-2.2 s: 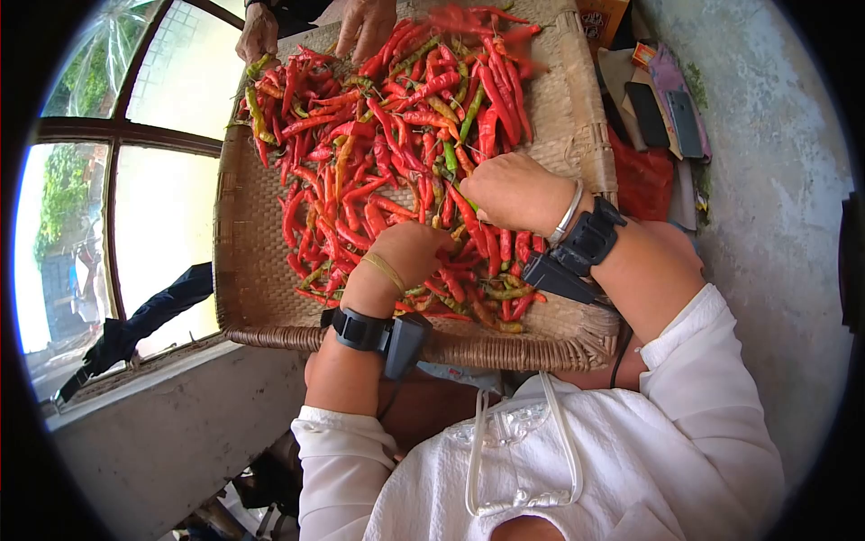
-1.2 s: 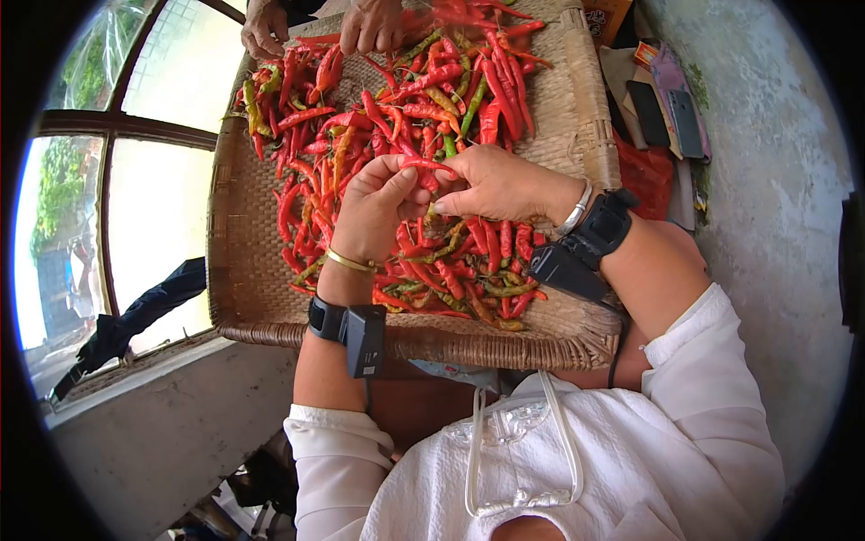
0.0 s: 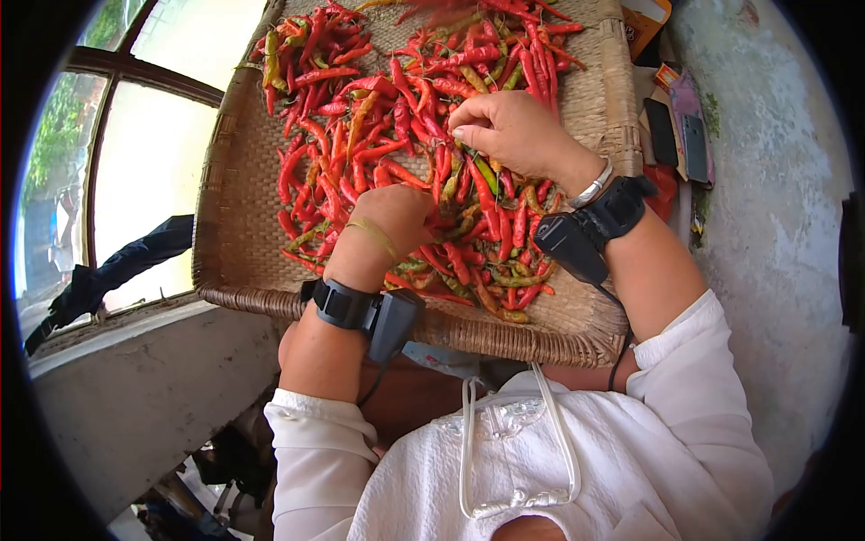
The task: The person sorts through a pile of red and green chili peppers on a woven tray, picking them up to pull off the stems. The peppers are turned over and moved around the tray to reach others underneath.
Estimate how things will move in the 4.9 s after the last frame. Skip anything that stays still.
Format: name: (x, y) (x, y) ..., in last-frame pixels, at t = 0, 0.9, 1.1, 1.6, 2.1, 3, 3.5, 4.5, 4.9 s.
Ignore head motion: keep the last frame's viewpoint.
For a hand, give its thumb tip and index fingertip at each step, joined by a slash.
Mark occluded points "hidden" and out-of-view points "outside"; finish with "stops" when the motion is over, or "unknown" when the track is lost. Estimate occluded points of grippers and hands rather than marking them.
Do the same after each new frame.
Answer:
plump red chili pepper: (438, 219) (437, 186) (437, 141) hidden hidden hidden hidden hidden hidden
orange-red chili pepper: hidden hidden hidden hidden hidden (460, 140) (455, 75) (442, 94) hidden
bunch of long red chili peppers: hidden hidden hidden hidden (388, 203) (425, 216) (431, 230) (416, 207) (436, 238)
bent red chili pepper: hidden hidden hidden hidden hidden hidden hidden (469, 163) (474, 106)
left hand: (429, 231)/(420, 219) (413, 171)/(414, 169) (389, 172)/(380, 159) (393, 209)/(403, 186) (377, 202)/(353, 157) (422, 187)/(433, 153) (435, 203)/(452, 173) (410, 149)/(418, 128) (455, 188)/(459, 174)
right hand: (456, 132)/(457, 127) (456, 194)/(461, 199) (465, 162)/(471, 158) (460, 99)/(456, 95) (451, 125)/(449, 125) (466, 153)/(466, 140) (476, 60)/(460, 65) (487, 159)/(478, 158) (496, 95)/(471, 97)

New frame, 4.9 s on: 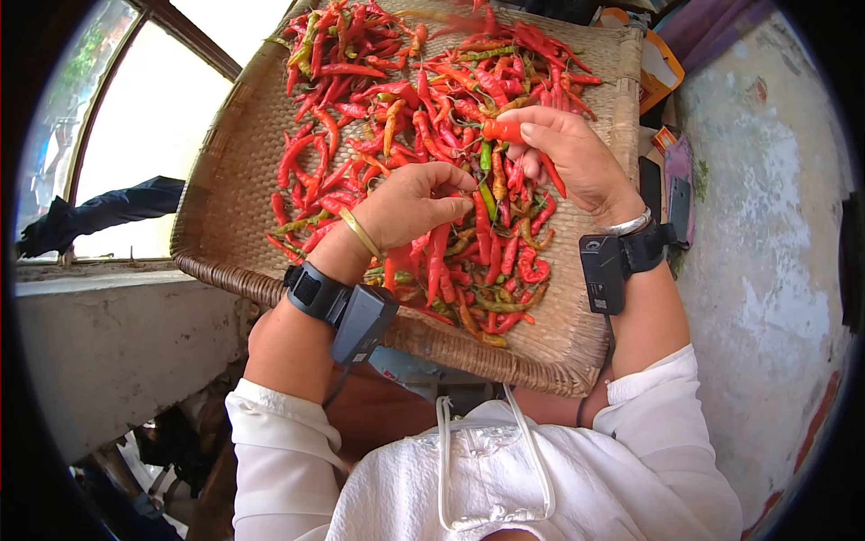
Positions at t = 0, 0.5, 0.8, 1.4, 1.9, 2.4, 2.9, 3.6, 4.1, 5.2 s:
bunch of long red chili peppers: (435, 250) (429, 250) (428, 257) (417, 232) (414, 238) (412, 237) (412, 241) (415, 235) (418, 238) (419, 228)
bent red chili pepper: (506, 131) (489, 184) (502, 75) (477, 69) stops
thin orange-green chili pepper: hidden hidden hidden hidden (473, 168) (466, 196) (525, 56) (498, 74) stops
left hand: (465, 206)/(469, 193) (462, 203)/(462, 196) (461, 210)/(461, 202) (451, 168)/(462, 158) (458, 178)/(461, 163) (449, 176)/(451, 166) (454, 184)/(456, 174) (452, 167)/(463, 164) (455, 164)/(455, 165) (444, 155)/(454, 163)
right hand: (524, 127)/(499, 123) (500, 187)/(481, 179) (535, 86)/(525, 60) (459, 164)/(445, 161) (489, 169)/(479, 175) (498, 202)/(496, 197) (534, 73)/(528, 63) (457, 192)/(456, 201) (483, 143)/(476, 145) (457, 152)/(452, 152)

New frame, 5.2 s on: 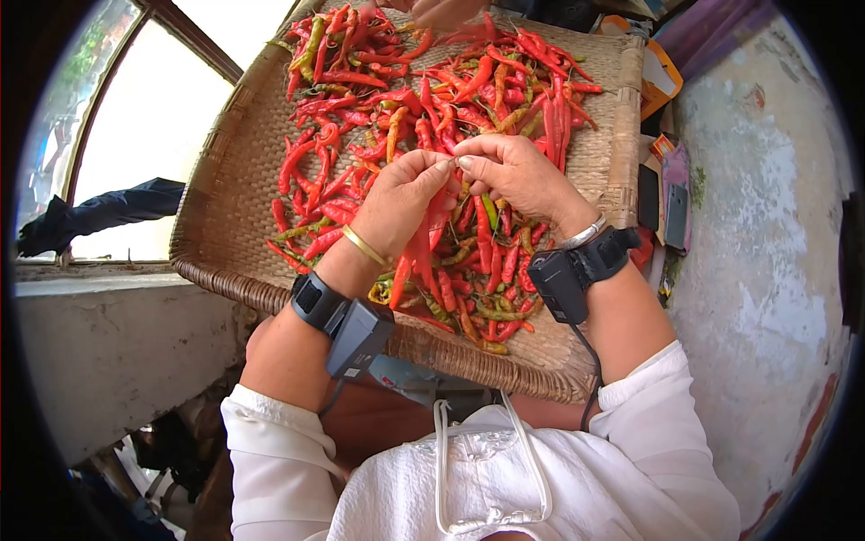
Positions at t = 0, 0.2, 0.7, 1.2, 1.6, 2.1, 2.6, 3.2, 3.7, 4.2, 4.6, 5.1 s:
bunch of long red chili peppers: (423, 237) (421, 227) (431, 194) (437, 188) (443, 181) (438, 172) (439, 172) (413, 179) hidden hidden hidden hidden
tapered red chili pepper: hidden hidden hidden hidden hidden hidden hidden hidden (453, 221) (469, 211) (420, 187) (440, 151)
left hand: (448, 164)/(457, 172) (427, 150)/(436, 153) (427, 145)/(434, 144) (418, 144)/(417, 142) (430, 147)/(431, 149) (423, 135)/(421, 141) (416, 130)/(416, 137) (376, 115)/(373, 111) (413, 103)/(418, 93) (450, 184)/(451, 190) (396, 168)/(396, 173) (413, 129)/(417, 133)
right hand: (462, 162)/(456, 161) (438, 187)/(437, 187) (426, 222)/(420, 202) (448, 225)/(438, 217) (460, 206)/(447, 202) (457, 197)/(449, 205) (456, 195)/(455, 199) (468, 226)/(476, 220) (473, 246)/(479, 237) (473, 211)/(488, 228) (486, 228)/(485, 222) (490, 233)/(487, 225)

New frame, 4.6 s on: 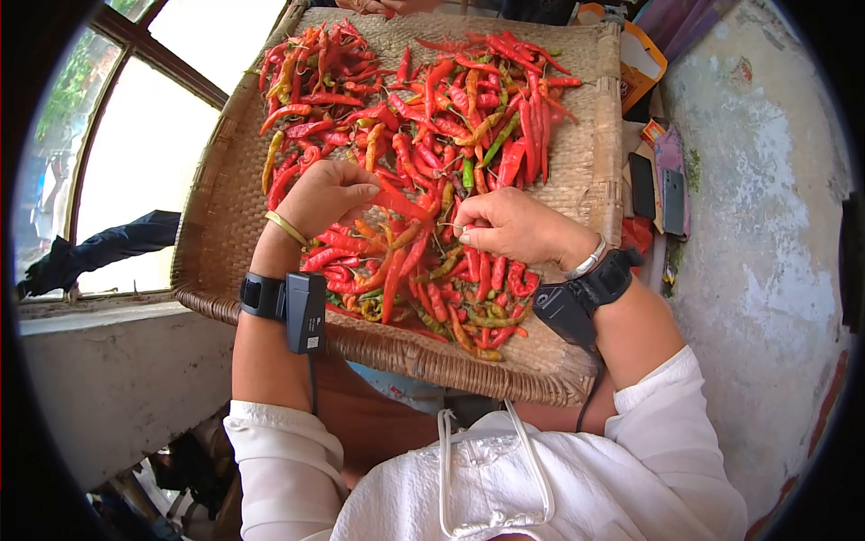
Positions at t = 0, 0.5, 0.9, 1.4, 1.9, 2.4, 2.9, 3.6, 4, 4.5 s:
tapered red chili pepper: (399, 203) (412, 167) hidden hidden hidden hidden hidden hidden hidden hidden
long red chili pepper: hidden hidden hidden (466, 208) (476, 130) hidden hidden hidden hidden hidden
yellow-orange chili pepper: hidden hidden hidden hidden hidden hidden (447, 209) (464, 211) (464, 233) (464, 107)
left hand: (373, 187)/(374, 192) (383, 148)/(388, 151) (378, 109)/(377, 90) (475, 215)/(476, 201) (403, 169)/(400, 163) (422, 238)/(410, 219) (444, 229)/(439, 218) (451, 233)/(441, 230) (424, 233)/(422, 225) (428, 236)/(426, 225)
right hand: (464, 239)/(465, 233) (469, 243)/(467, 235) (466, 244)/(465, 234) (467, 182)/(460, 188) (513, 125)/(505, 137) (486, 232)/(487, 217) (457, 228)/(460, 209) (471, 182)/(471, 185) (472, 198)/(472, 205) (490, 131)/(477, 125)

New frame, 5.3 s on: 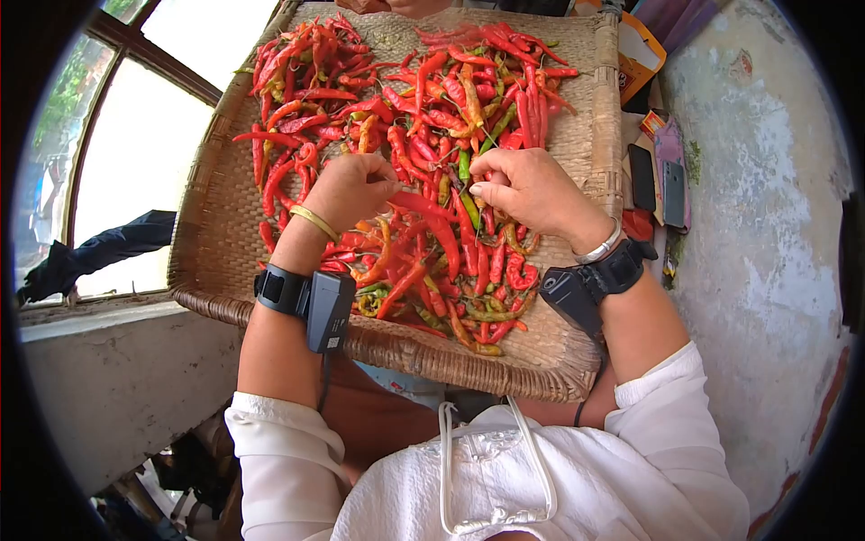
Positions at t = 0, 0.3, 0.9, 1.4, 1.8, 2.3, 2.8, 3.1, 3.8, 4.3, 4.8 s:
long red chili pepper: (422, 207) (438, 231) (436, 212) (450, 207) (487, 70) (469, 74) stops
thick orange-red chili pepper: hidden hidden hidden hidden hidden (380, 263) (428, 201) (438, 205) (427, 81) stops
left hand: (397, 186)/(393, 186) (413, 167)/(409, 144) (426, 223)/(428, 208) (424, 257)/(414, 242) (431, 276)/(422, 260) (421, 225)/(419, 221) (404, 173)/(411, 174) (376, 226)/(363, 214) (364, 224)/(358, 222) (357, 228)/(352, 225) (391, 228)/(389, 221)
right hand: (477, 193)/(483, 181) (474, 191)/(478, 178) (459, 237)/(465, 218) (466, 197)/(480, 196) (493, 96)/(488, 82) (442, 197)/(440, 189) (438, 219)/(443, 222) (457, 219)/(460, 215) (451, 150)/(448, 152) (442, 187)/(441, 187) (426, 224)/(425, 212)

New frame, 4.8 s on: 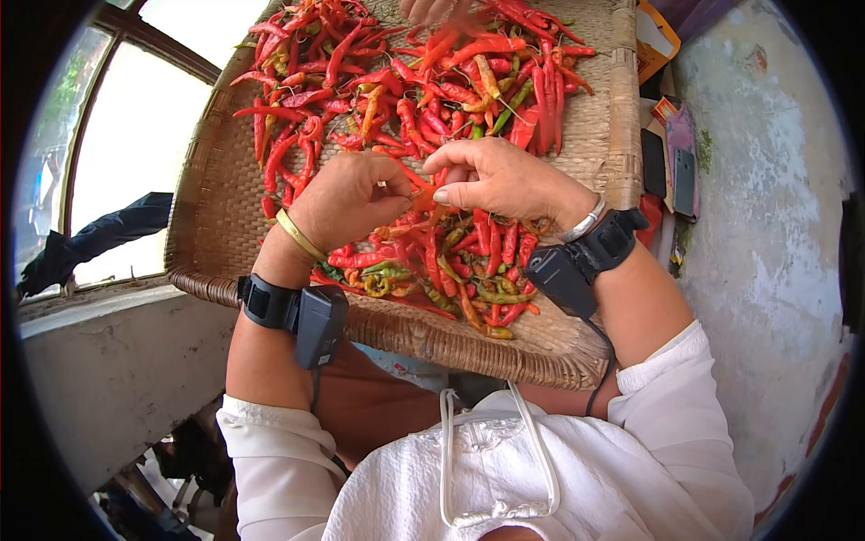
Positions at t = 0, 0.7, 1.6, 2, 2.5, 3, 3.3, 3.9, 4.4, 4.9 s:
orange chili pepper: (423, 195) (448, 173) (508, 83) (508, 83) (508, 83) (508, 83) (508, 83) (508, 83) (508, 83) hidden
curved red chili pepper: hidden hidden hidden (427, 175) (444, 179) (453, 139) (447, 126) hidden hidden hidden
thin yellow chili pepper: hidden hidden hidden hidden hidden hidden hidden (436, 145) (418, 134) (408, 136)
small orange chili pepper: hidden hidden hidden hidden hidden hidden hidden hidden (439, 193) (493, 93)
left hand: (402, 203)/(399, 196) (418, 184)/(423, 169) (402, 216)/(413, 201) (422, 187)/(424, 168) (431, 187)/(427, 168) (428, 219)/(424, 195) (432, 223)/(429, 216) (453, 183)/(452, 179) (445, 166)/(443, 184) (439, 165)/(430, 189)
right hand: (440, 200)/(438, 187) (466, 174)/(468, 172) (474, 112)/(471, 108) (446, 176)/(443, 174) (447, 188)/(448, 187) (485, 123)/(476, 124) (485, 111)/(475, 109) (453, 140)/(448, 137) (449, 169)/(448, 160) (512, 64)/(507, 55)

